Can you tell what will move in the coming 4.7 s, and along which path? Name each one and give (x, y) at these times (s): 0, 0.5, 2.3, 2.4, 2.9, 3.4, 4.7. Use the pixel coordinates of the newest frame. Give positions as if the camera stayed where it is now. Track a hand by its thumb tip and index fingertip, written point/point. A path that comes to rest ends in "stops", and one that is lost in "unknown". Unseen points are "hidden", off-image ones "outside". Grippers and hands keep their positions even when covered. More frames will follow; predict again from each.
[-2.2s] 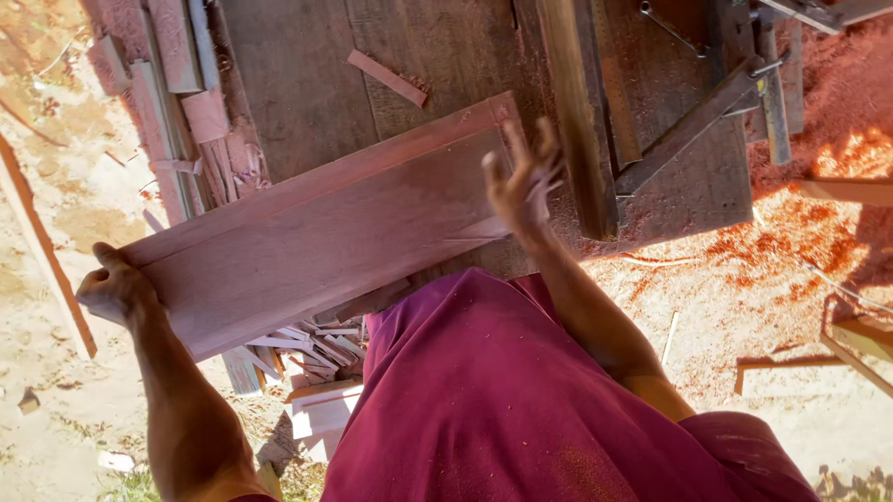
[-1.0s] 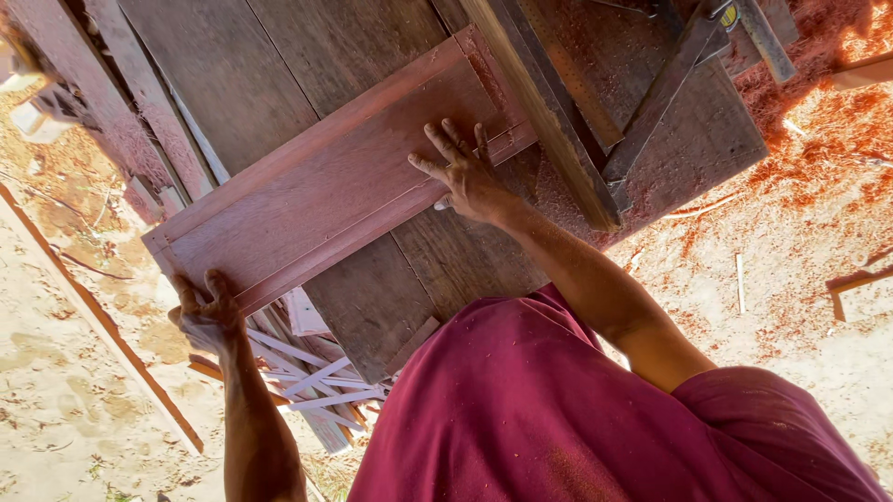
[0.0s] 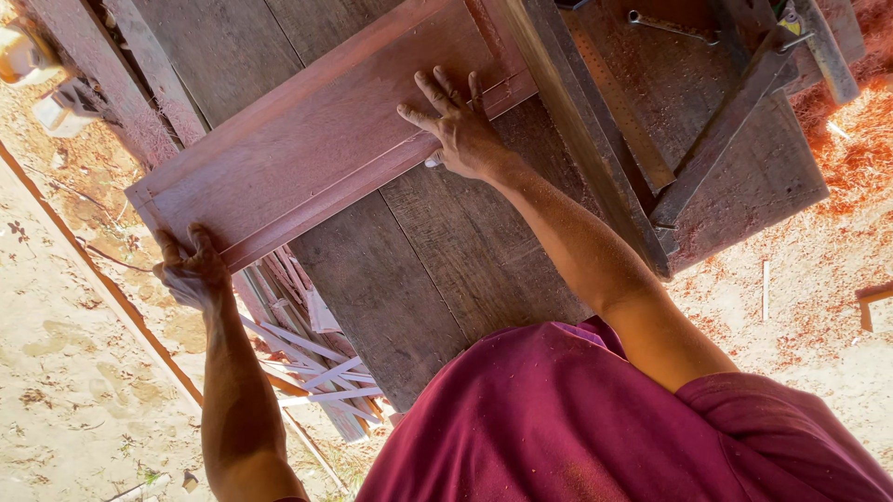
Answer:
reddish wooden panel with grooved border: (332, 125) (318, 111) (261, 183) (286, 244) (312, 343) (309, 343) (365, 234)
left hand: (190, 225)/(152, 228) (175, 201)/(138, 204) (152, 361)/(156, 408) (196, 424)/(200, 474) (266, 490)/outside (269, 483)/outside (260, 341)/(210, 332)
right hand: (426, 163)/(398, 106) (418, 132)/(384, 79) (159, 112)/(210, 111) (163, 207)/(212, 194) (336, 170)/(333, 115) (357, 130)/(361, 160) (470, 270)/(450, 217)

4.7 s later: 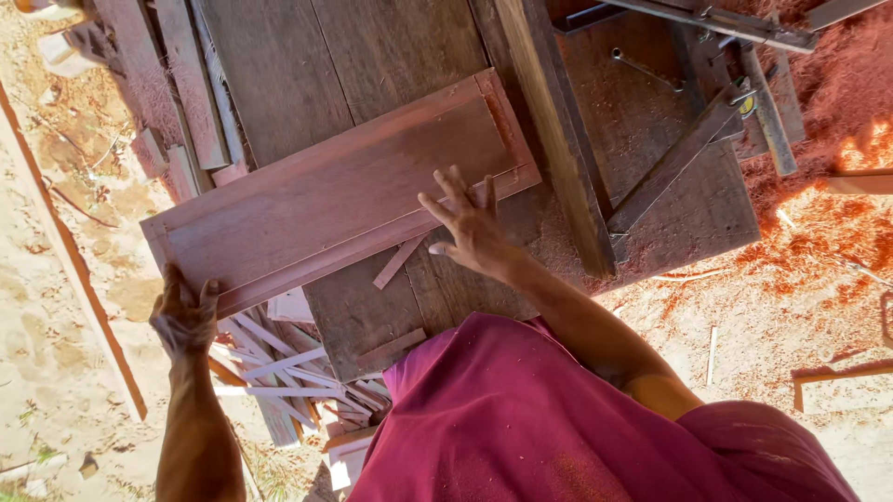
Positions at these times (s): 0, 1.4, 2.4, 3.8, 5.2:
reddish wooden panel with grooved border: (342, 195) (320, 75) (248, 220) outside outside
reddish-brown wooden plank with a dark knot: hidden hidden hidden (354, 384) (418, 491)
left hand: (214, 280)/(164, 264) (188, 147)/(138, 138) (189, 393)/(184, 425) outside outside/(397, 496)
right hand: (434, 247)/(424, 190) (417, 101)/(395, 79) (266, 167)/(245, 104) (436, 447)/(436, 439) outside/(486, 486)

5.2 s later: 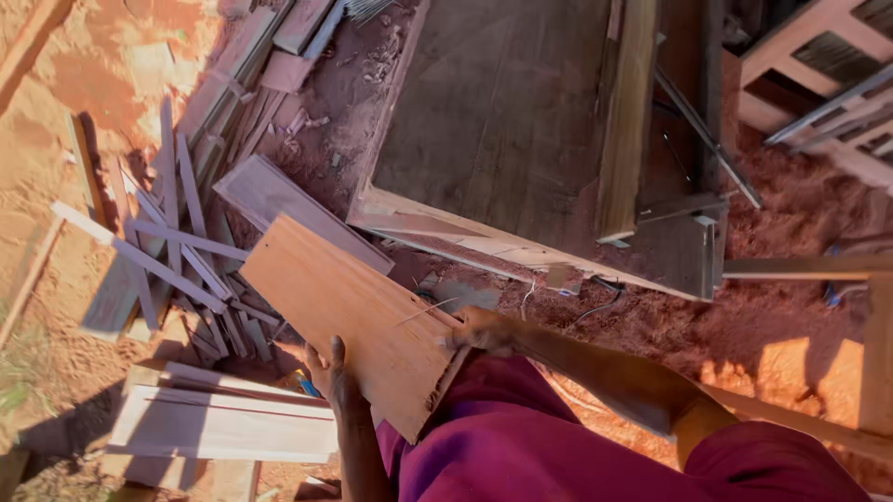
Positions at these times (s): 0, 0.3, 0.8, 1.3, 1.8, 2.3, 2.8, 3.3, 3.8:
reddish-brown wooden plank with a dark knot: (356, 321) (379, 225) (535, 260) (567, 222) (586, 197) (573, 160) (584, 134) (609, 83) (619, 41)
left hand: (337, 336)/(314, 329) (394, 286)/(330, 264) (521, 280)/(492, 232) (560, 258)/(524, 206) (575, 230)/(539, 180) (569, 195)/(533, 147) (578, 157)/(545, 113) (573, 191)/(570, 133) (562, 150)/(573, 98)
right hand: (438, 343)/(439, 341) (507, 379)/(488, 359) (544, 391)/(533, 372) (562, 347)/(563, 336) (578, 319)/(576, 312) (581, 305)/(595, 280) (551, 253)/(553, 214) (566, 190)/(562, 162) (584, 155)/(605, 121)

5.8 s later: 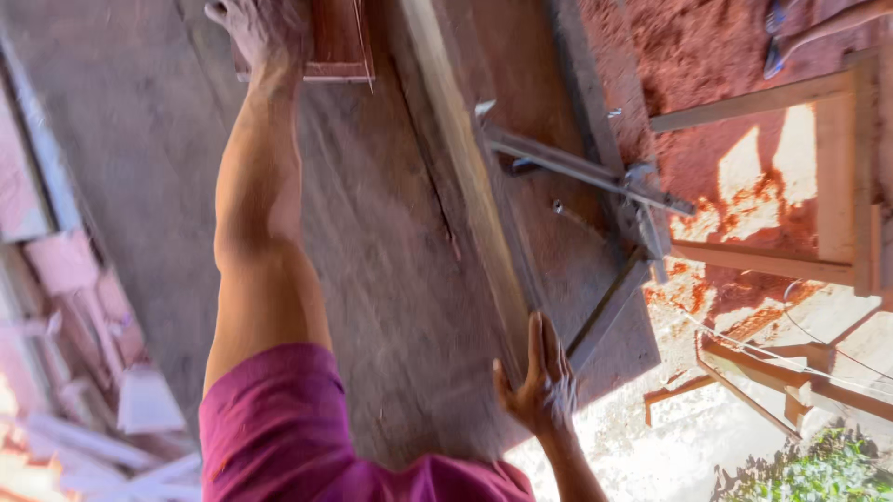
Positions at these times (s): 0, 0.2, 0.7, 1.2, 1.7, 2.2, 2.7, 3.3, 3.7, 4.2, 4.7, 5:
reddish-brown wooden plank with a dark knot: hidden (285, 71) (365, 415) (355, 485) outside outside outside outside (473, 477) (498, 442) (491, 403) (483, 375)
long thin wooden strip: hidden hidden hidden (475, 471) outside outside stops
right hand: (500, 367)/(538, 321) (497, 383)/(538, 337) outside outside outside (483, 499)/(493, 487) outside/(463, 497) outside outside outside/(540, 500) outside/(543, 474) (554, 500)/(544, 464)

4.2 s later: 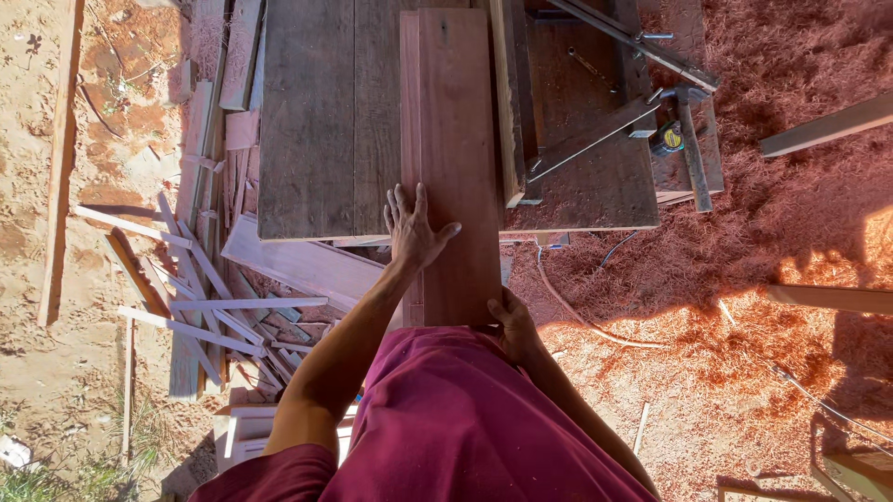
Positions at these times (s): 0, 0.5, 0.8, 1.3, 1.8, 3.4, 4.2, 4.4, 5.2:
reddish-brown wooden plank with a dark knot: (451, 170) (454, 141) (453, 113) (455, 65) outside outside (308, 6) (317, 11) (325, 77)
long thin wooden strip: hidden hidden hidden hidden hidden outside outside outside (197, 189)
left hand: (463, 228)/(419, 185) (469, 203)/(426, 162) (467, 179)/(425, 142) (463, 121)/(424, 85) (459, 44)/(421, 8) outside (287, 52)/(269, 41) (295, 61)/(277, 52) (305, 153)/(266, 123)
right hand: (486, 301)/(487, 283) (496, 275)/(497, 262) (492, 253)/(497, 240) (514, 211)/(535, 196) (503, 130)/(518, 101) (516, 161)/(539, 149) outside outside (309, 94)/(298, 62)

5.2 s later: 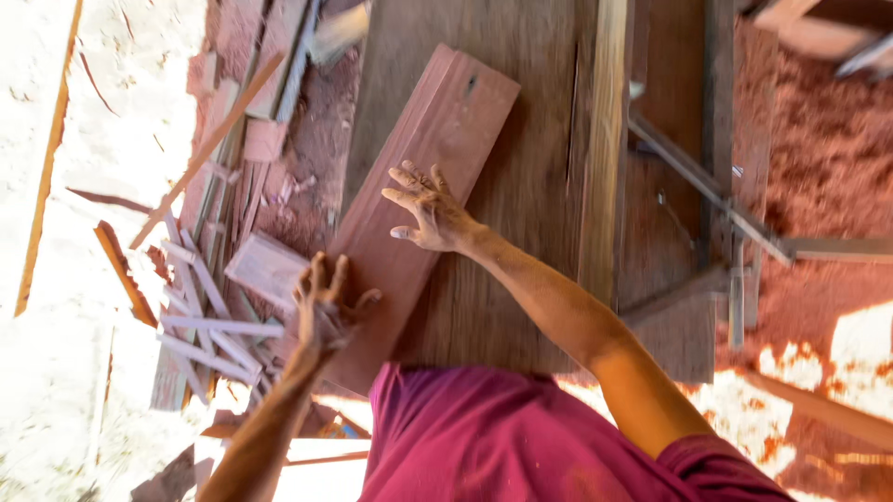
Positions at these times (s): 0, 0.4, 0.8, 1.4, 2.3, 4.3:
reddish-brown wooden plank with a dark knot: (412, 216) (400, 290) (443, 327) (519, 374) (523, 366) hidden
left hand: (378, 295)/(341, 257) (344, 358)/(309, 339) (325, 437)/(317, 444) (379, 267)/(383, 252) (526, 382)/(493, 329) unknown
right hand: (392, 233)/(385, 194) (411, 313)/(402, 267) (573, 270)/(507, 259) (533, 324)/(496, 289) (553, 488)/(560, 447) unknown

